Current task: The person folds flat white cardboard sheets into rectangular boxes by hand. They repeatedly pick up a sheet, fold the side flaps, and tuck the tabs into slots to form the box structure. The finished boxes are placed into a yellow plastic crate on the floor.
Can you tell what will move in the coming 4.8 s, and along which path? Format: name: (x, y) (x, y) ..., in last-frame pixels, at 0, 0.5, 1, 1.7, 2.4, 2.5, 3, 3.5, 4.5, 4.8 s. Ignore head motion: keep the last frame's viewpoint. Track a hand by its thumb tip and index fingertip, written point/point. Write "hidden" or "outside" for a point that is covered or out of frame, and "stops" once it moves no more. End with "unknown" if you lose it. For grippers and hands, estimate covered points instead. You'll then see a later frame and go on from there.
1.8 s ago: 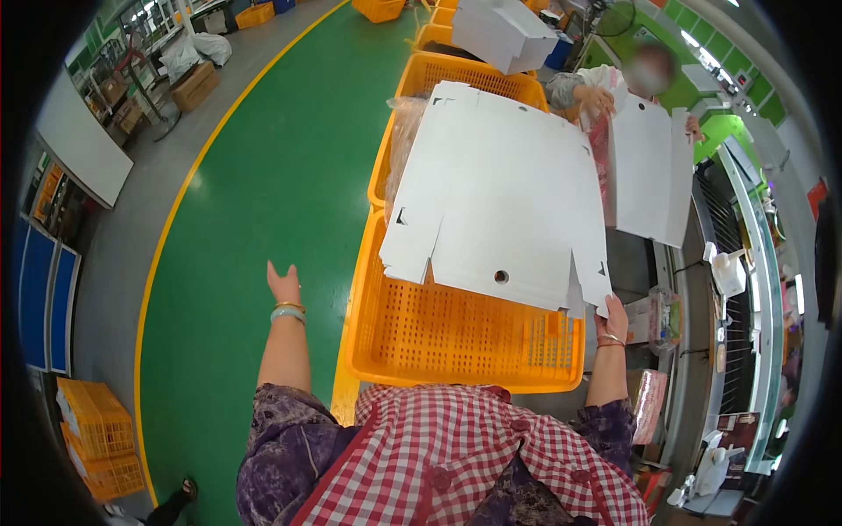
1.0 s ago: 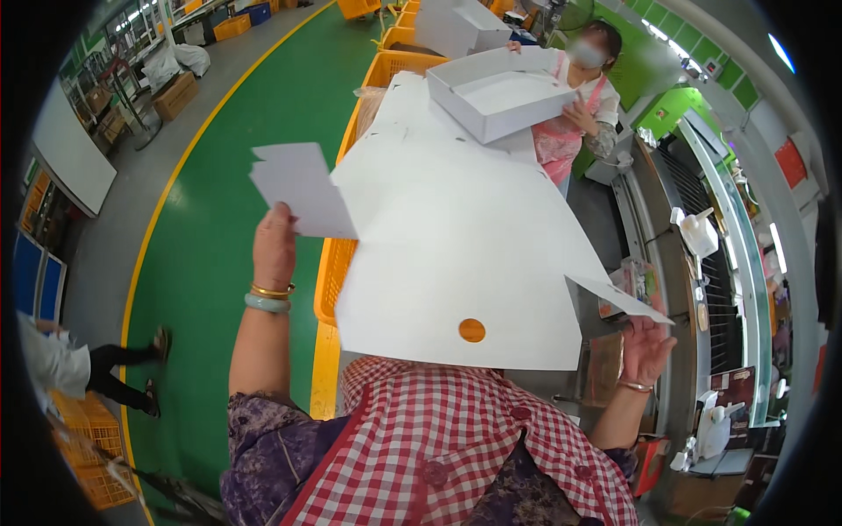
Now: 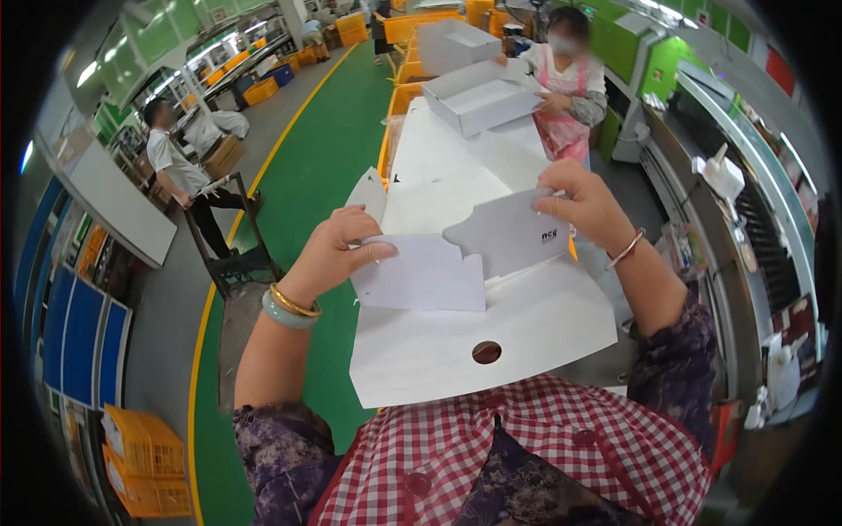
white cardboard box blank: (467, 224) (472, 257) (471, 254) (472, 250) (469, 262) (471, 258) (477, 264) (459, 241) (463, 251) (460, 254)
left hand: (392, 256)/(374, 249) (401, 305)/(390, 294) (441, 299)/(427, 282) (447, 301)/(435, 284) (445, 318)/(422, 306) (423, 317)/(410, 293) (377, 337)/(390, 306) (373, 324)/(369, 322) (393, 327)/(389, 314) (393, 355)/(383, 347)
right hand: (541, 210)/(541, 195) (532, 318)/(537, 308) (543, 283)/(543, 273) (526, 298)/(528, 291) (521, 330)/(531, 323) (531, 330)/(546, 318) (570, 353)/(574, 348) (570, 334)/(568, 328) (546, 336)/(536, 318) (535, 360)/(533, 344)

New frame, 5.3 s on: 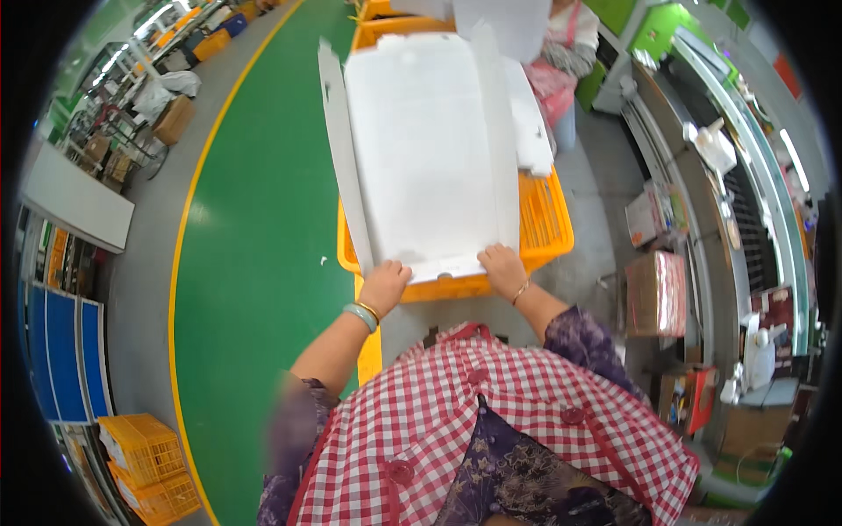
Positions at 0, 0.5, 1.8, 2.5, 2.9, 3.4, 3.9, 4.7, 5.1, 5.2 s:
white cardboard box blank: (424, 164) (418, 166) (437, 179) (446, 174) (437, 202) (434, 216) (437, 201) (436, 187) (439, 180) (430, 187)
left hand: (402, 285)/(404, 278) (402, 299)/(400, 290) (398, 308)/(391, 299) (378, 306)/(379, 298) (369, 320)/(374, 307) (369, 317)/(372, 306) (372, 295)/(375, 284) (417, 296)/(419, 283) (391, 294)/(394, 285) (409, 318)/(410, 303)
right hand: (486, 266)/(484, 262) (487, 276)/(485, 272) (500, 306)/(508, 294) (491, 318)/(496, 305) (492, 323)/(496, 311) (490, 323)/(493, 308) (479, 304)/(471, 288) (444, 297)/(452, 293) (454, 293)/(457, 291) (472, 298)/(472, 296)

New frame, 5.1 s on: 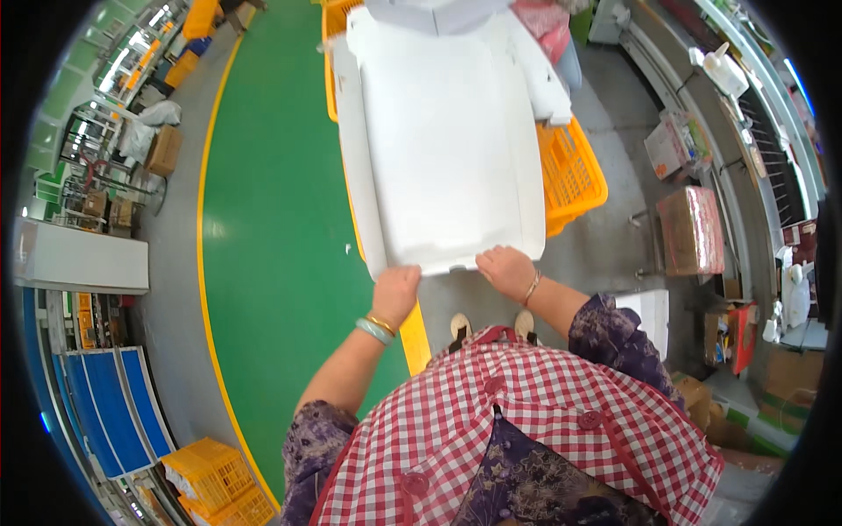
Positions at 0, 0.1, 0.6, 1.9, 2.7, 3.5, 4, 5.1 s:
white cardboard box blank: (441, 151) (433, 161) (462, 149) (365, 248) (446, 334) (484, 299) (529, 301) (505, 297)
left hand: (416, 285)/(418, 275) (441, 305)/(439, 289) (411, 220)/(413, 218) (177, 302)/(185, 243) (161, 322)/(172, 259) (384, 296)/(367, 289) (455, 274)/(437, 269) (420, 344)/(412, 255)
right hand: (483, 270)/(486, 268) (503, 272)/(503, 270) (557, 241)/(551, 240) (680, 107)/(629, 44) (688, 120)/(678, 139) (583, 275)/(579, 260) (584, 229)/(592, 211) (601, 264)/(602, 224)

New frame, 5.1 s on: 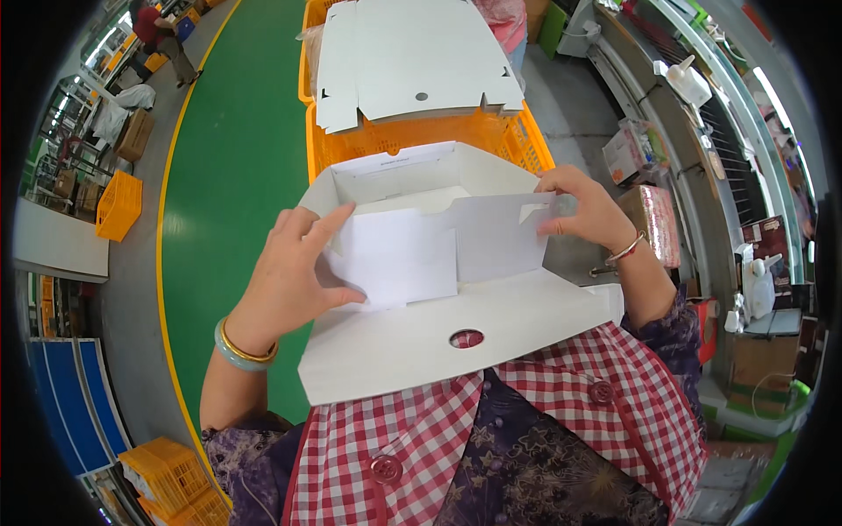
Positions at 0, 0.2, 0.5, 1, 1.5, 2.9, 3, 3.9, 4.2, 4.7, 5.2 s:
white cardboard box blank: (441, 256) (421, 242) (409, 221) (395, 178) (379, 151) (374, 151) (376, 152) (386, 154) (380, 155) (375, 155) (385, 153)
left hand: (352, 304)/(346, 205) (348, 290)/(338, 219) (313, 289)/(330, 245) (321, 308)/(319, 301) (340, 229)/(329, 237) (359, 261)/(350, 254) (359, 260)/(348, 252) (368, 259)/(355, 254) (354, 269)/(344, 258) (348, 274)/(337, 267) (347, 275)/(341, 269)
right hand: (544, 233)/(544, 193) (520, 240)/(527, 206) (523, 252)/(521, 226) (529, 283)/(510, 275) (460, 214)/(467, 205) (446, 236)/(449, 222) (445, 234)/(449, 220) (460, 247)/(466, 233) (456, 247)/(464, 233) (454, 248)/(464, 237) (459, 251)/(467, 244)

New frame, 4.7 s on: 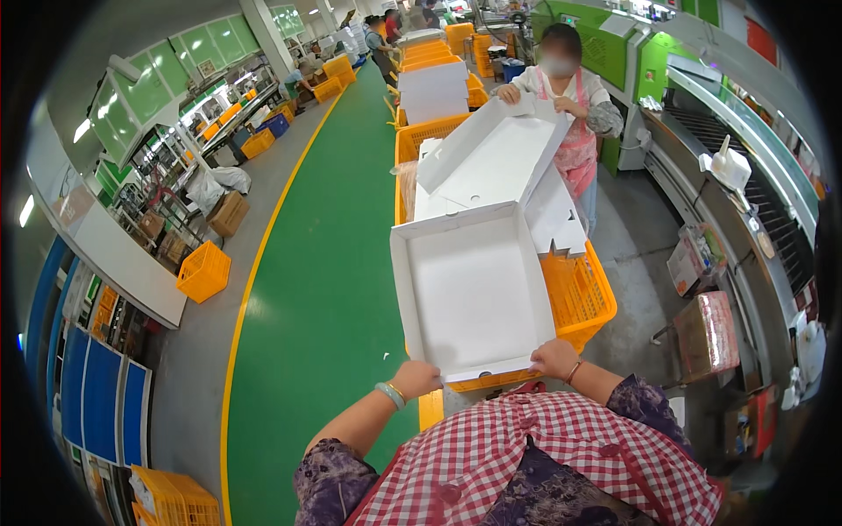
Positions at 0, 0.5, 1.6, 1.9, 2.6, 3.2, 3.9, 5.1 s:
white cardboard box blank: (471, 295) (480, 294) (475, 292) (475, 289) (481, 291) (482, 291) (594, 343) (627, 425)
left hand: (440, 387)/(431, 381) (439, 388)/(435, 383) (431, 377)/(426, 375) (431, 374)/(429, 369) (467, 370)/(464, 366) (488, 367)/(486, 364) (479, 349)/(476, 337) (500, 415)/(494, 414)
right hand: (529, 372)/(538, 363) (534, 374)/(540, 368) (524, 368)/(531, 367) (524, 366)/(532, 366) (517, 366)/(522, 366) (508, 367)/(516, 367) (570, 425)/(570, 422) (589, 450)/(590, 453)

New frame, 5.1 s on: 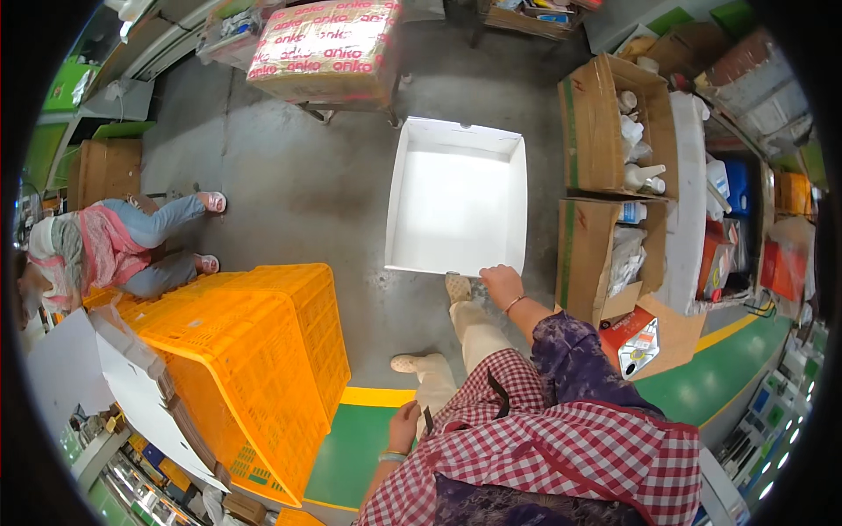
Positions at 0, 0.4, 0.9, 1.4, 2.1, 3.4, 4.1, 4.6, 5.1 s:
white cardboard box blank: (457, 200) (451, 196) (427, 238) stops
white cardboard box blank: (151, 401) (151, 401) (151, 401) (151, 401) (143, 439) hidden hidden hidden outside
left hand: (416, 406)/(414, 402) (425, 409)/(423, 405) (355, 446)/(354, 436) (215, 507)/(217, 508) (215, 510)/(221, 513) unknown
right hand: (479, 281)/(483, 278) (474, 276)/(480, 269) (446, 350)/(448, 338) (217, 417)/(214, 404) (126, 386)/(122, 362) unknown

